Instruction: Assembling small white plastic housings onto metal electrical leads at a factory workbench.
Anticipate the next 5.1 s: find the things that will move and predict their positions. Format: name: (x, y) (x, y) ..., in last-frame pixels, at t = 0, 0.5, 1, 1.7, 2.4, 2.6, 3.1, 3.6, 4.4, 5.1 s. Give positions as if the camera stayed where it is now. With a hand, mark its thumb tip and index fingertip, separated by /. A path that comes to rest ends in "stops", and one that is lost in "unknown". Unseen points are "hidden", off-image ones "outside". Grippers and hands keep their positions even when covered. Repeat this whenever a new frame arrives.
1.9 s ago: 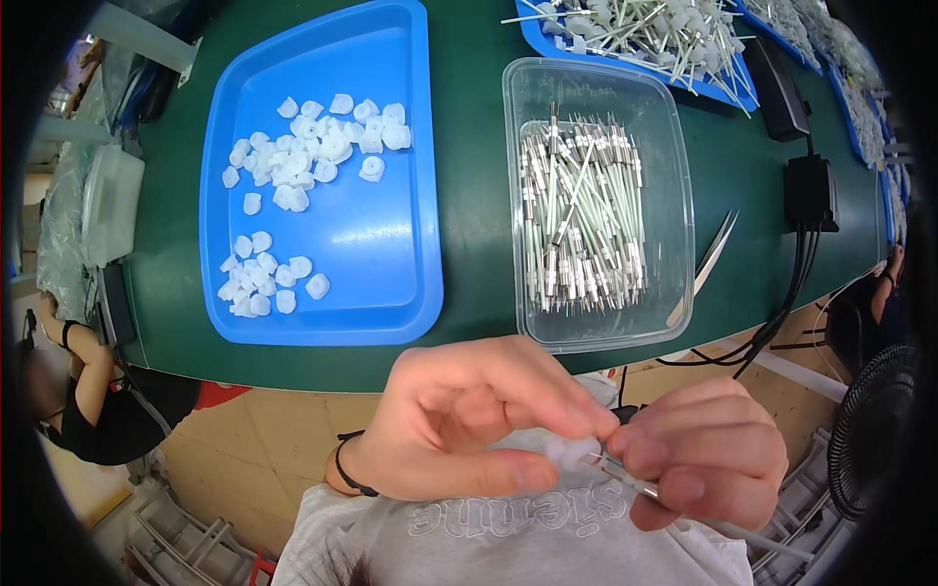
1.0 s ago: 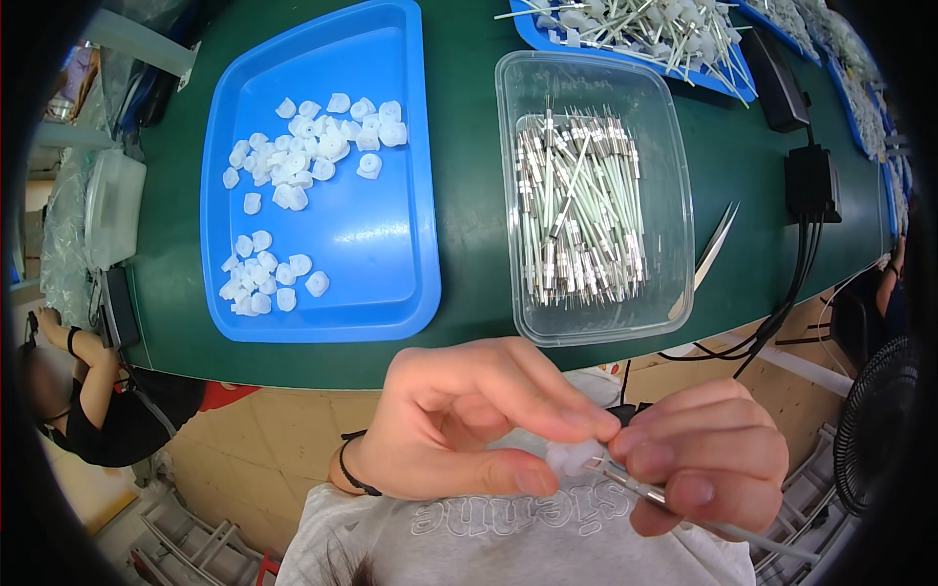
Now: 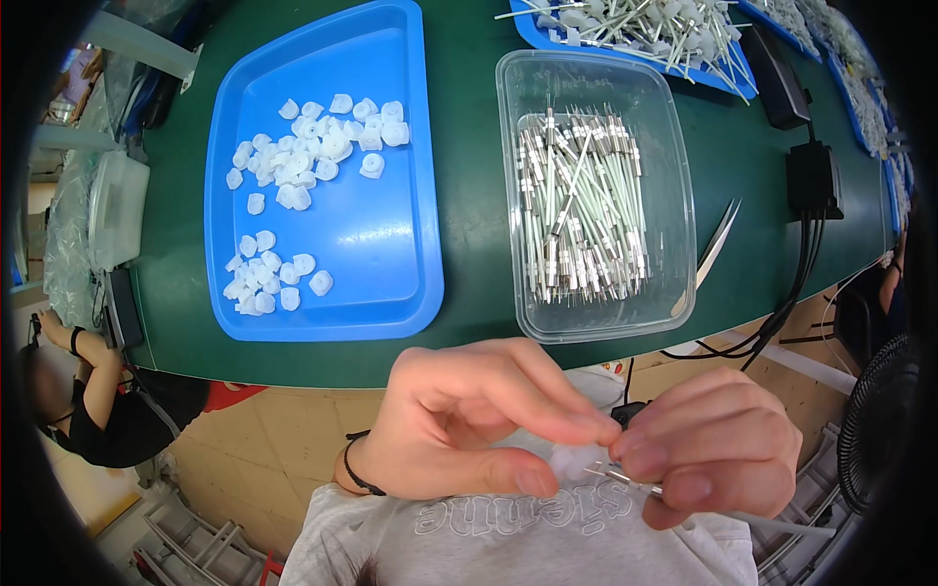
white plastic housing: (577, 461) (579, 466) (581, 467) (590, 455) (631, 441) (619, 442) (608, 452) (555, 433) hidden hidden
sleeved metal lead: (709, 505) (695, 517) (701, 516) (712, 478) (666, 357) (660, 351) (683, 347) (637, 354) hidden hidden
left hand: (543, 490)/(568, 434) (553, 499)/(556, 441) (559, 506)/(564, 443) (577, 492)/(591, 414) (586, 483)/(594, 429) (594, 457)/(601, 425) (574, 459)/(596, 432) (545, 420)/(558, 402) (301, 263)/(276, 234) (306, 272)/(302, 255)
right hand: (619, 508)/(672, 487) (610, 523)/(664, 495) (607, 521)/(653, 495) (608, 500)/(653, 462) (671, 362)/(637, 354) (659, 363)/(630, 360) (639, 392)/(638, 365) (587, 400)/(574, 386) (629, 95)/(594, 66) (628, 232)/(601, 211)

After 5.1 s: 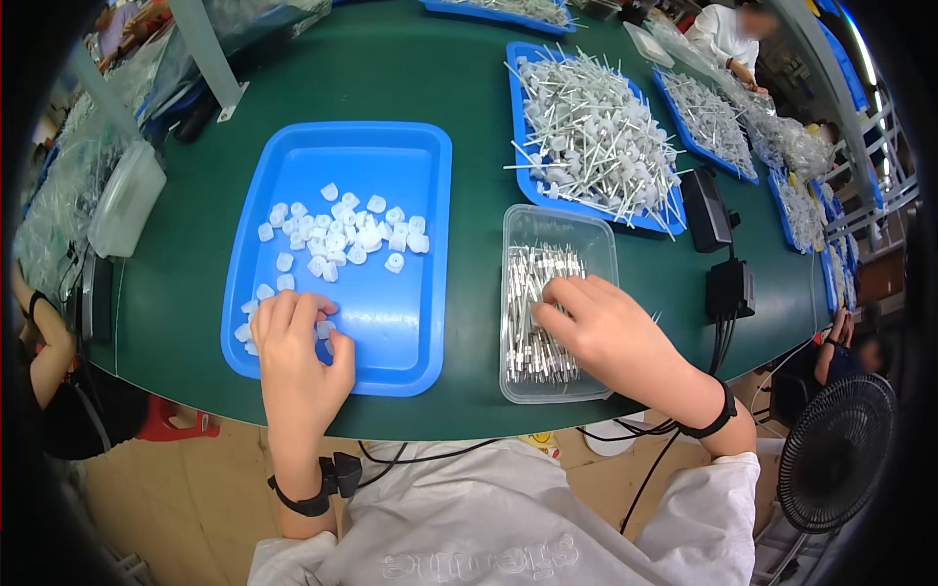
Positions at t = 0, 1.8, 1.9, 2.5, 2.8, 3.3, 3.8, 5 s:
white plastic housing: hidden (534, 406) (536, 408) (504, 418) (542, 414) (552, 434) (551, 435) (546, 446)
sleeved metal lead: hidden (631, 439) (649, 434) (654, 417) (636, 433) (636, 475) (633, 477) (619, 495)
left hand: (327, 331)/(328, 317) (528, 431)/(507, 328) (530, 435)/(509, 331) (518, 433)/(514, 398) (529, 436)/(540, 385) (541, 462)/(530, 421) (545, 463)/(524, 422) (542, 463)/(515, 435)
right hand: (575, 333)/(558, 318) (614, 456)/(610, 433) (626, 456)/(619, 430) (623, 450)/(623, 403) (592, 454)/(607, 414) (575, 482)/(597, 449) (580, 480)/(608, 447) (565, 488)/(581, 464)

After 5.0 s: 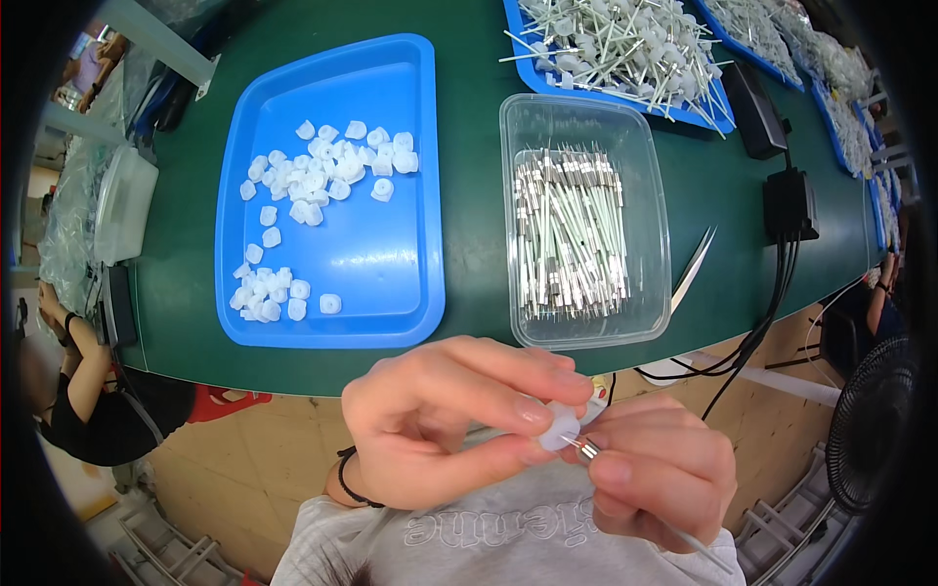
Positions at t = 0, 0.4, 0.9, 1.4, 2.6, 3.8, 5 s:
white plastic housing: (557, 428) (556, 434) (553, 446) hidden hidden hidden (511, 420)
sleeved metal lead: (651, 510) (659, 504) (652, 516) (667, 489) (624, 474) (632, 470) (624, 496)
left hand: (555, 446)/(507, 417) (547, 446)/(512, 417) (543, 459)/(513, 425) (533, 470)/(549, 418) (573, 455)/(561, 439) (585, 437)/(574, 419) (500, 441)/(496, 380)
right hand: (581, 488)/(602, 462) (590, 493)/(601, 468) (580, 511)/(595, 484) (595, 476)/(653, 471) (586, 491)/(632, 473) (590, 470)/(645, 446) (566, 498)/(611, 477)

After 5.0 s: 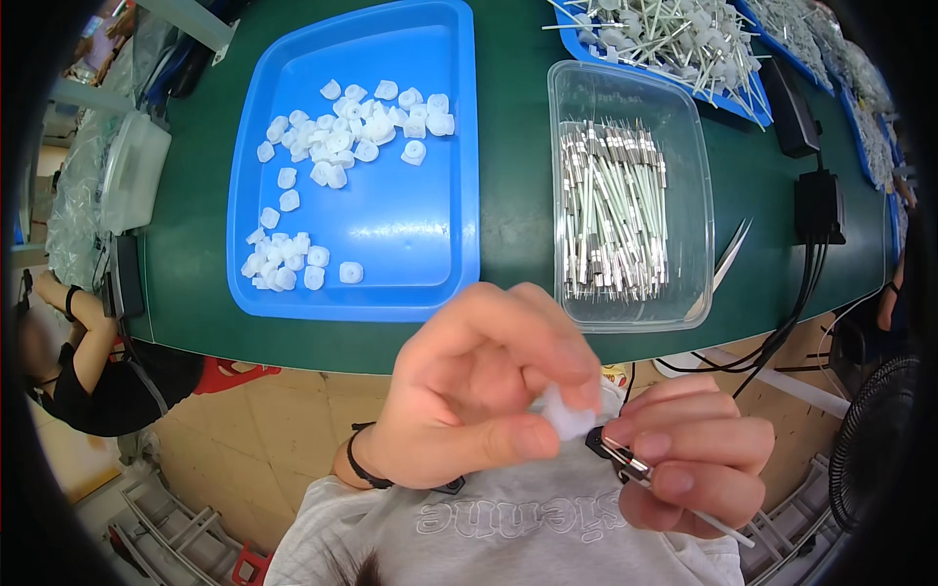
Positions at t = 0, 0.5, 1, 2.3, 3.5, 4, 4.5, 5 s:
white plastic housing: (569, 412) (589, 410) (573, 428) (560, 433) (581, 432) (589, 435) (604, 434) (598, 405)
sleeved metal lead: (674, 497) (673, 499) (661, 506) (631, 492) (649, 477) (675, 468) (677, 457) (669, 375)
left hand: (552, 435)/(555, 364) (545, 432)/(579, 382) (546, 438)/(589, 389) (543, 414)/(586, 411) (570, 463)/(597, 406) (579, 490)/(605, 397) (600, 484)/(614, 388) (605, 458)/(601, 360)
right hand: (611, 497)/(665, 476) (609, 497)/(650, 466) (592, 509)/(631, 470) (575, 507)/(608, 478) (569, 490)/(611, 459) (588, 474)/(623, 449) (583, 461)/(621, 443) (625, 394)/(634, 367)

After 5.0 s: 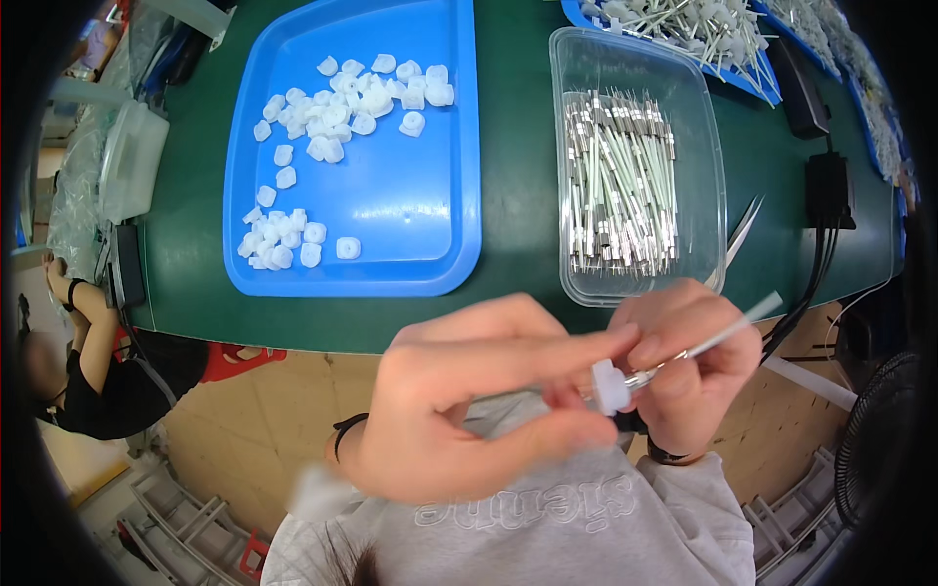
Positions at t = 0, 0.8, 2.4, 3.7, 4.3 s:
white plastic housing: (610, 387) (615, 413) hidden hidden hidden
sleeved metal lead: (684, 355) (654, 337) hidden hidden hidden
white plastic housing: hidden hidden hidden (520, 346) (590, 423)
sleeved metal lead: hidden hidden hidden (763, 361) (757, 475)
left hand: (617, 445)/(612, 338) (569, 417)/(589, 391) (337, 244)/(328, 224) (495, 333)/(508, 305) (578, 469)/(622, 369)
right hand: (638, 376)/(648, 346) (643, 351)/(621, 361) (710, 131)/(694, 95) (673, 399)/(736, 328) (676, 497)/(756, 459)

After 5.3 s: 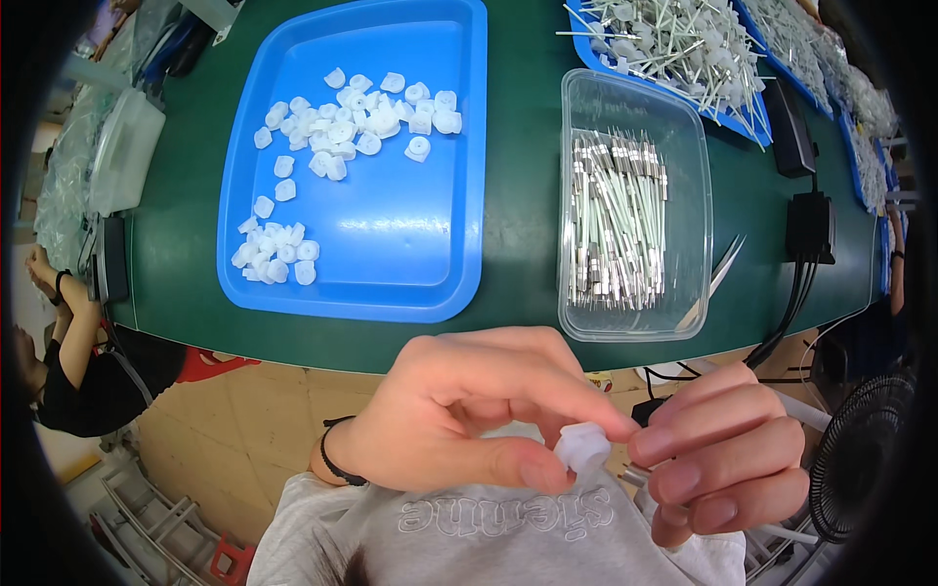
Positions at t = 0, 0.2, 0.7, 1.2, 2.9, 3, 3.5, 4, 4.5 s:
white plastic housing: (582, 448) (583, 451) (583, 451) (582, 460) (567, 465) (566, 465) (570, 463) (579, 438) (574, 418)
sleeved metal lead: (689, 510) (686, 510) (679, 506) (685, 515) (692, 509) (690, 508) (678, 507) (691, 475) (679, 467)
left hand: (560, 501)/(608, 415) (560, 498)/(607, 414) (562, 504)/(605, 417) (560, 505)/(602, 427) (543, 515)/(589, 443) (543, 516)/(588, 443) (546, 525)/(587, 431) (570, 502)/(596, 386) (570, 439)/(580, 382)
right hand: (615, 525)/(698, 508) (615, 524)/(690, 509) (614, 519)/(685, 515) (615, 521)/(680, 513) (633, 521)/(671, 514) (631, 521)/(669, 513) (626, 515)/(652, 519) (606, 456)/(668, 471) (606, 441)/(662, 465)

